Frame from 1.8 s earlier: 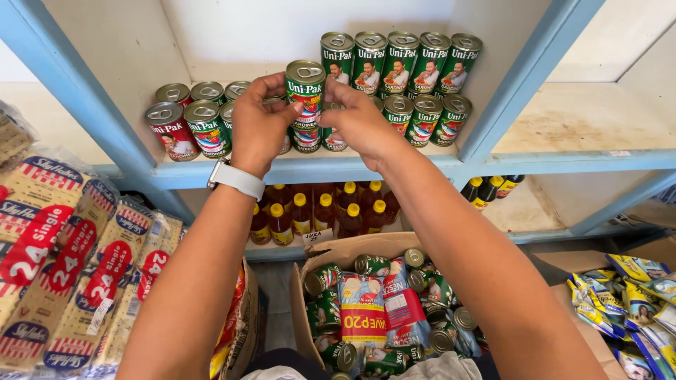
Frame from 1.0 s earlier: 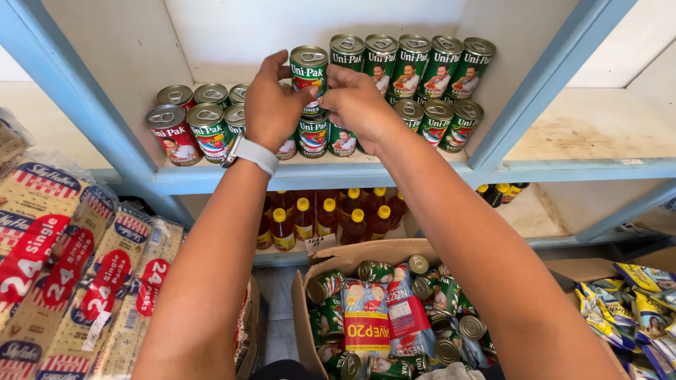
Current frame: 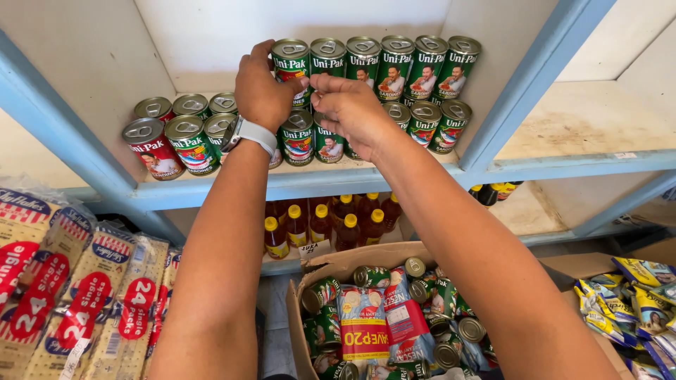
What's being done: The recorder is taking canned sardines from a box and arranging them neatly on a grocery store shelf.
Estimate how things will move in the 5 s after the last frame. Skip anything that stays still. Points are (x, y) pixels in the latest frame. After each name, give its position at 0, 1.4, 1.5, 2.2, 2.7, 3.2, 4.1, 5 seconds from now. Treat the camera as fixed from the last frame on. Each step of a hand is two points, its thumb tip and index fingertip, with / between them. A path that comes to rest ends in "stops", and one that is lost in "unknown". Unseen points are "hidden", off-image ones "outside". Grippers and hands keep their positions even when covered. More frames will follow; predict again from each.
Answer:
green Uni-Pak sardine can: (293, 72) (314, 82) stops
green Uni-Pak sardine can: hidden hidden hidden (453, 306) (437, 303) (408, 283) (425, 235) (294, 111)
left hand: (305, 84)/(271, 43) (428, 296)/(427, 287) (436, 311)/(435, 303) (443, 302)/(444, 303) (435, 300)/(428, 303) (410, 281)/(403, 279) (421, 252)/(411, 229) (292, 124)/(279, 100)
right hand: (315, 100)/(306, 81) (433, 285)/(427, 274) (456, 286)/(452, 279) (461, 298)/(465, 303) (442, 307)/(436, 285) (419, 283)/(415, 269) (439, 253)/(435, 222) (312, 127)/(304, 80)

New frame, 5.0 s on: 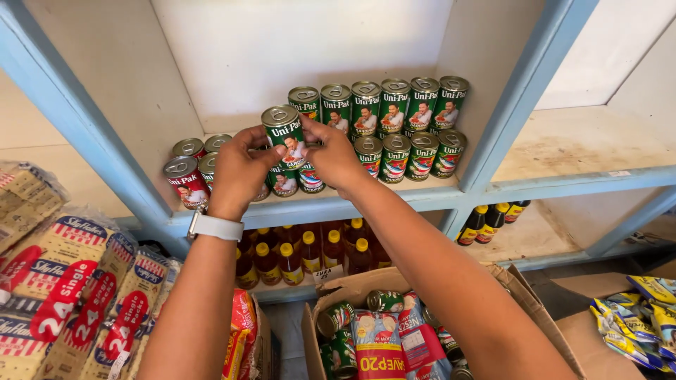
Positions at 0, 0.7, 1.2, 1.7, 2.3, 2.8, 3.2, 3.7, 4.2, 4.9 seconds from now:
green Uni-Pak sardine can: (306, 109) (306, 109) (306, 109) (294, 113) (296, 118) (294, 116) (295, 116) (297, 117) (302, 122) (302, 122)
green Uni-Pak sardine can: (286, 137) (272, 131) (271, 121) (269, 121) (267, 120) (266, 119) (267, 116) (267, 118) (270, 125) (270, 125)
left hand: (284, 147)/(274, 129) (282, 139)/(255, 113) (274, 132)/(256, 101) (274, 126)/(248, 91) (272, 124)/(247, 92) (272, 123)/(246, 92) (272, 124)/(248, 94) (273, 123)/(248, 94) (316, 172)/(289, 133) outside/(419, 373)
right hand: (303, 150)/(295, 112) (290, 145)/(286, 128) (286, 137)/(282, 123) (285, 127)/(278, 111) (295, 120)/(289, 76) (293, 118)/(287, 64) (296, 114)/(290, 62) (284, 118)/(304, 93) (356, 177)/(353, 133) (456, 359)/(439, 343)

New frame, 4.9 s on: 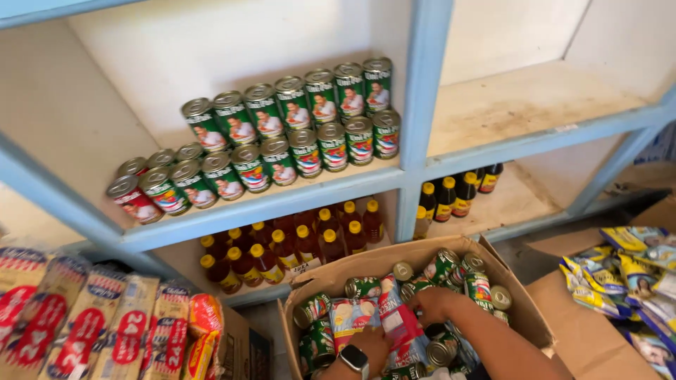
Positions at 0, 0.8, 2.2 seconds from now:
green Uni-Pak sardine can: hidden (444, 357) (374, 268)
left hand: (386, 365)/(388, 344) (455, 367)/(432, 348) (371, 279)/(365, 266)
right hand: (419, 327)/(405, 315) (435, 325)/(424, 309) (382, 278)/(380, 260)

